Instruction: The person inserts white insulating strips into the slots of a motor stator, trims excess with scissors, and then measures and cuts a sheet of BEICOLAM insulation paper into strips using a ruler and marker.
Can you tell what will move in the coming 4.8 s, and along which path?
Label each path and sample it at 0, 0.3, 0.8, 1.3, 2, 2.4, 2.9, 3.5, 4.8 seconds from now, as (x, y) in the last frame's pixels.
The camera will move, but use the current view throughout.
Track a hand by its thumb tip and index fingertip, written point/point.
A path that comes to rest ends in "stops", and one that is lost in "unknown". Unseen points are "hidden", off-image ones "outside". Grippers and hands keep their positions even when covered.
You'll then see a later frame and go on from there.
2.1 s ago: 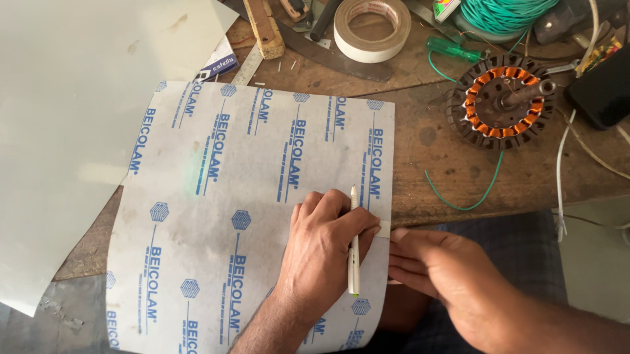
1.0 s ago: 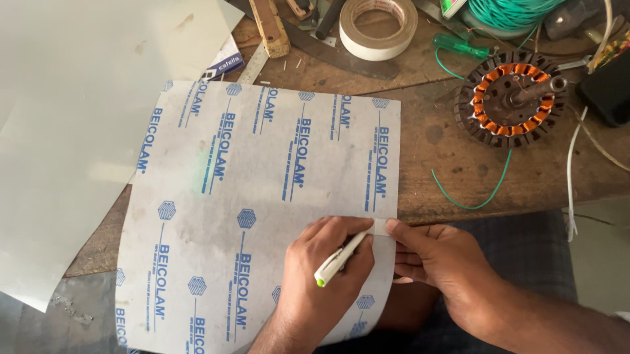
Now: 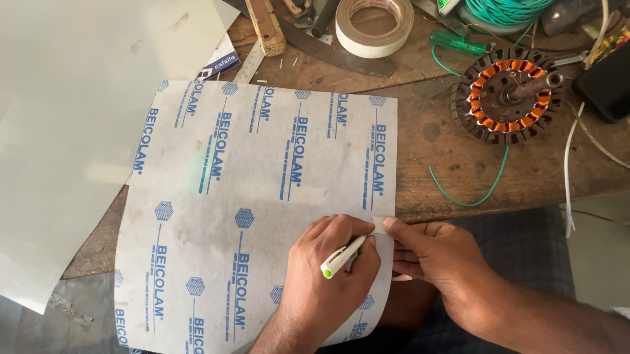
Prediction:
BEICOLAM printed insulation sheet: (256, 216) (255, 218) (251, 233) (229, 243) (229, 240) (227, 244) stops
white pen with green end: (344, 256) (338, 264) (367, 243) (349, 281) (369, 239) (368, 242) (368, 241) (364, 238) (361, 237)
small white insulation piece: (380, 225) (379, 227) (398, 241) (395, 250) (403, 223) (401, 226) (400, 225) (397, 216) (393, 221)
left hand: (369, 241)/(364, 230) (362, 238)/(360, 223) (370, 241)/(383, 208) (349, 278)/(364, 261) (380, 234)/(389, 217) (381, 235)/(389, 219) (380, 238)/(383, 226) (387, 234)/(383, 217) (380, 236)/(376, 224)
right hand: (388, 216)/(387, 245) (397, 229)/(398, 248) (415, 244)/(403, 255) (408, 252)/(403, 265) (417, 234)/(397, 239) (414, 239)/(396, 242) (412, 237)/(396, 242) (404, 216)/(399, 243) (402, 219)/(402, 245)

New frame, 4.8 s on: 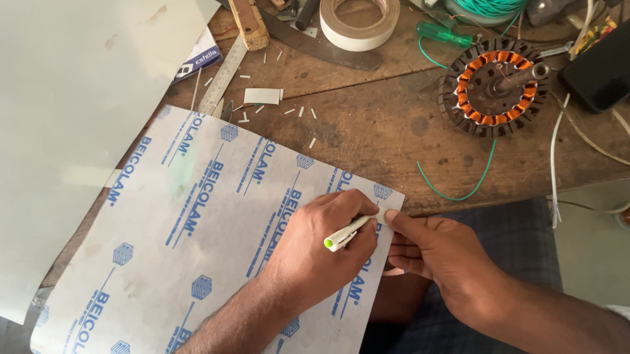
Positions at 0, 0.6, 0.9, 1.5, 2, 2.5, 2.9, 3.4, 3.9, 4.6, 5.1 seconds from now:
BEICOLAM printed insulation sheet: (215, 244) (237, 221) (221, 138) outside (347, 16) (378, 5) (392, 7) outside (337, 37) (282, 87) (219, 109)
white pen with green end: (349, 231) (289, 317) (434, 346) (163, 191) (95, 173) (181, 146) (195, 134) (110, 117) outside (114, 233) (83, 230)
steel ruler: (223, 77) (223, 77) (223, 77) (223, 77) (223, 77) (195, 109) (214, 102) (110, 38) outside (135, 140) (134, 139)
small white insulation piece: (383, 213) (373, 218) (400, 135) outside (463, 19) outside outside (530, 11) (453, 53) (402, 91) (408, 126)
metal scissors: hidden hidden hidden (219, 146) (157, 138) (52, 177) stops
green-handled screwdriver: hidden hidden hidden (207, 141) (147, 127) (63, 146) stops
left hand: (369, 229)/(365, 217) (322, 287)/(332, 265) (390, 313)/(403, 285) (171, 185)/(147, 164) (105, 163)/(83, 145) (175, 154)/(166, 145) (199, 126)/(164, 120) (103, 95)/(108, 104) outside (116, 216)/(93, 192) (96, 205)/(84, 188)
right hand: (392, 211)/(392, 237) (377, 218)/(376, 223) outside outside (474, 11)/(460, 18) outside outside/(544, 1) (551, 5)/(527, 10) (463, 48)/(449, 49) (405, 87)/(401, 94) (408, 122)/(402, 134)

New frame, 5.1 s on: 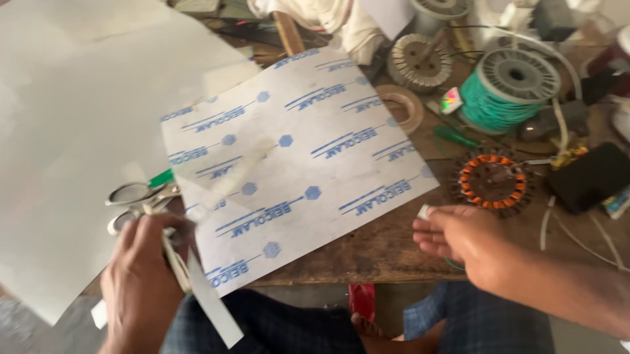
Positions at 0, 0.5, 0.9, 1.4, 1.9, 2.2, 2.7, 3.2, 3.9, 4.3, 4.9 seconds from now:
white pen with green end: (172, 258) (296, 256) (269, 245) (255, 231) (216, 242) (215, 247) (223, 232) (214, 234) (218, 225) (220, 222) (317, 120)
steel ruler: (222, 192) (332, 214) (287, 220) (279, 203) (302, 201) (303, 204) (310, 180) (303, 193) (304, 181) (304, 178) (344, 153)
small white insulation piece: (424, 211) (407, 240) (404, 221) (400, 198) stops
left hand: (186, 239)/(181, 224) (298, 242)/(299, 219) (270, 229)/(274, 201) (253, 224)/(266, 193) (244, 253)/(236, 235) (246, 259)/(238, 242) (249, 228)/(239, 210) (243, 246)/(236, 225) (244, 225)/(235, 209) (243, 223)/(235, 205) (328, 120)/(336, 114)
right hand: (427, 211)/(421, 219) (417, 239)/(420, 253) (384, 199)/(379, 189) (292, 190)/(356, 176) (304, 171)/(377, 156) (306, 172)/(379, 156) (313, 165)/(382, 149) (306, 165)/(377, 153) (306, 165)/(379, 148) (307, 167)/(378, 147) (309, 172)/(378, 148)

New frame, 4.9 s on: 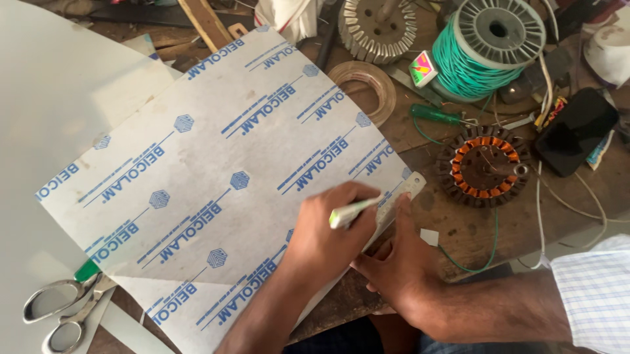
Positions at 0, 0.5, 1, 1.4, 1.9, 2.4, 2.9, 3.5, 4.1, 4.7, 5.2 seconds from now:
white pen with green end: (354, 209) (381, 200) (302, 297) (381, 199) (411, 171) (284, 313) outside (302, 310) outside (345, 253) (408, 191)
steel ruler: (379, 218) (399, 210) (360, 254) (396, 208) (361, 249) (365, 249) (363, 258) (361, 257) (361, 257) (380, 234) (363, 261)
left hand: (371, 211)/(373, 194) (393, 208)/(391, 197) (316, 298)/(319, 283) (397, 207)/(391, 201) (418, 178)/(415, 166) (296, 319)/(301, 300) outside/(270, 340) (314, 309)/(310, 294) outside/(266, 348) (360, 250)/(350, 245) (422, 195)/(406, 190)
right hand: (349, 256)/(412, 200) (357, 251)/(420, 194) (360, 248)/(424, 196) (353, 247)/(409, 195) (352, 247)/(396, 207) (366, 247)/(429, 193) (366, 250)/(431, 196) (369, 254)/(432, 195) (369, 251)/(428, 195) (364, 256)/(425, 198) (366, 252)/(412, 203)

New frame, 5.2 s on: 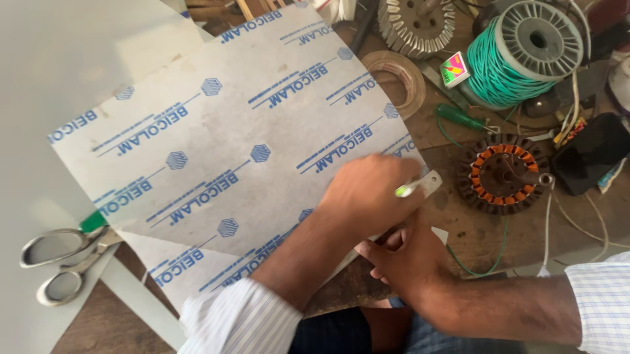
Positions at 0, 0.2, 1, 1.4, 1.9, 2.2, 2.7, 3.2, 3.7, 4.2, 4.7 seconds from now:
BEICOLAM printed insulation sheet: (241, 162) (241, 162) (279, 187) (313, 167) (326, 149) (363, 123) stops
white pen with green end: (409, 188) (314, 280) outside outside outside outside outside outside outside outside outside
steel ruler: (354, 251) (360, 257) (353, 303) (371, 294) (373, 293) (377, 310) (378, 288) (400, 278) (433, 299) (429, 306) (409, 331)
left hand: (423, 193)/(407, 186) (335, 281)/(328, 269) outside/(289, 332) outside/(317, 353) outside outside outside outside outside outside outside
right hand: (359, 242)/(409, 202) (365, 254)/(433, 209) (427, 267)/(415, 276) (483, 221)/(471, 208) (514, 237)/(497, 230) (425, 269)/(415, 246) (373, 285)/(413, 239) (396, 298)/(448, 239) (442, 313)/(466, 259) (439, 314)/(463, 264) (406, 312)/(461, 252)

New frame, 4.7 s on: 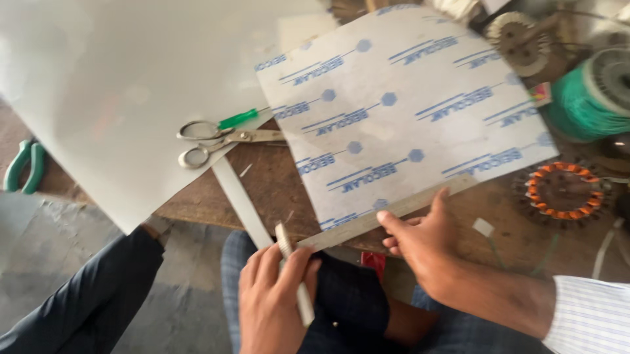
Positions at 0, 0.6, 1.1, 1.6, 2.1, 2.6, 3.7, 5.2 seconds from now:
white pen with green end: (294, 275) (288, 238) (280, 221) (278, 218) (283, 219) (282, 218) (284, 216) (288, 191)
steel ruler: (379, 217) (370, 196) (365, 184) (363, 183) (366, 177) (364, 179) (365, 174) (372, 180)
left hand: (312, 267)/(305, 248) (308, 234)/(301, 213) (302, 228)/(296, 205) (302, 226)/(296, 203) (302, 217)/(298, 198) (303, 218)/(299, 198) (305, 216)/(299, 196) (308, 182)/(307, 171)
right hand: (383, 214)/(447, 194) (370, 195)/(436, 181) (361, 177)/(426, 164) (362, 179)/(426, 167) (363, 179)/(427, 166) (363, 182)/(424, 165) (362, 180)/(424, 162) (357, 182)/(423, 164)

